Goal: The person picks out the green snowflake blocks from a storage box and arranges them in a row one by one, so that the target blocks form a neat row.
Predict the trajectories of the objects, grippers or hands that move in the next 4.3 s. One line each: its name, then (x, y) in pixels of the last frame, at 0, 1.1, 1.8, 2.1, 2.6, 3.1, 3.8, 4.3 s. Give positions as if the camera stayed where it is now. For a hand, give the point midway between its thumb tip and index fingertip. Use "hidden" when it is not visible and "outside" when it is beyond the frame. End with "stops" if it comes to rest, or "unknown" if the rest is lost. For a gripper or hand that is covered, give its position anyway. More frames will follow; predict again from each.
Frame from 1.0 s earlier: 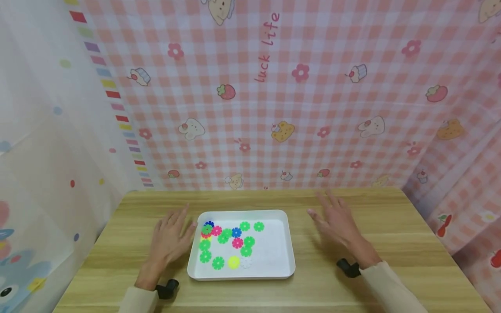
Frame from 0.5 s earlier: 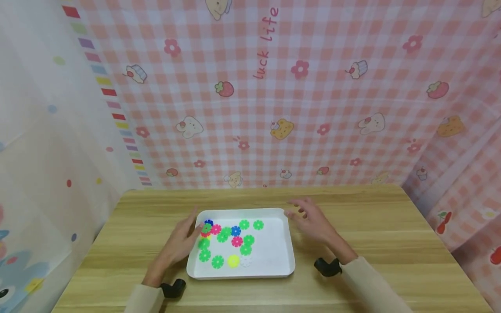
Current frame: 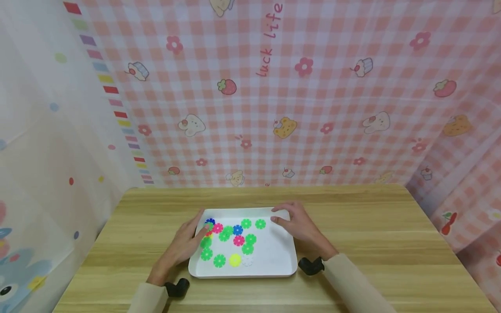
green snowflake block: (250, 239) (250, 239) (250, 238) (249, 239) (251, 241) (258, 236) (297, 221) (310, 223)
right hand: (269, 212) (253, 231) (248, 235) (248, 235) (250, 236) (256, 231) (293, 216) (305, 217)

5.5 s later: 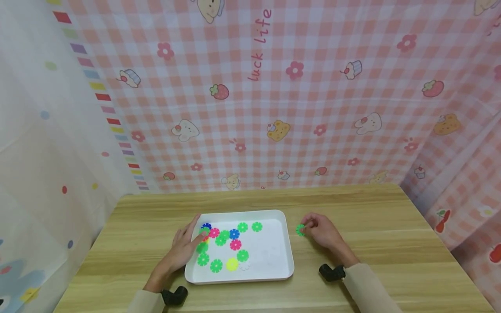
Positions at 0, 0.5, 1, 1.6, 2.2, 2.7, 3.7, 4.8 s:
right hand: (298, 224) (298, 224) (296, 217) (265, 214) (256, 220) (256, 225) (258, 229) (262, 224)

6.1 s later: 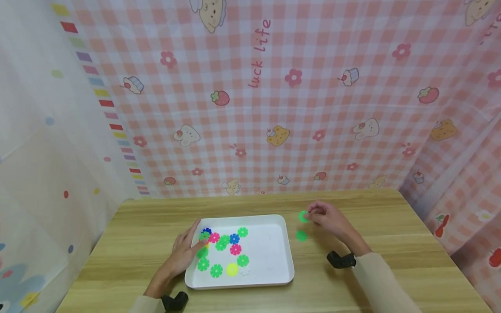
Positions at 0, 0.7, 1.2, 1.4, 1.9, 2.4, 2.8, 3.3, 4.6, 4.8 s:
green snowflake block: (304, 217) (315, 230) stops
right hand: (302, 212) (312, 224) (312, 227) (312, 227) (313, 227) (313, 228) (313, 227) (302, 219) (241, 253) (240, 254)

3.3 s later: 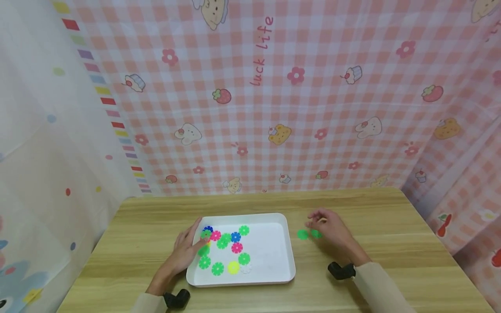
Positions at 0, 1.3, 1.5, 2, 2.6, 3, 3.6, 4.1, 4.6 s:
green snowflake block: (244, 258) (244, 258) (243, 258) (243, 258) (244, 258) (245, 257) (247, 254) (257, 244) (281, 229)
right hand: (303, 218) (242, 251) (242, 253) (242, 254) (243, 254) (243, 253) (245, 247) (255, 238) (277, 224)

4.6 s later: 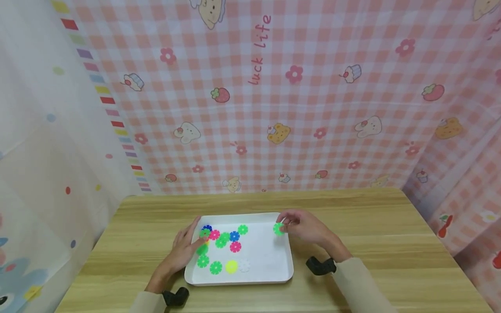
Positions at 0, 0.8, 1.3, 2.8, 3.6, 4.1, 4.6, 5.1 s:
green snowflake block: (279, 229) (324, 227) (328, 231) (324, 233) stops
right hand: (276, 224) (319, 220) (323, 226) (295, 214) (243, 224) (243, 225) (243, 230) (244, 232)

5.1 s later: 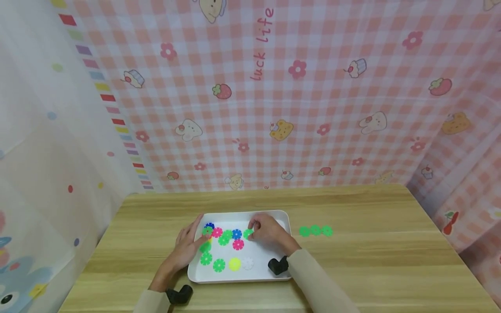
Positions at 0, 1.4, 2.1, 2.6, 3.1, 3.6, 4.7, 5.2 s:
green snowflake block: (249, 234) (256, 228) (295, 214) (324, 216) (339, 222) (339, 228) (339, 230) (339, 232)
right hand: (247, 230) (254, 222) (293, 209) (320, 210) (335, 216) (335, 223) (336, 225) (324, 216)

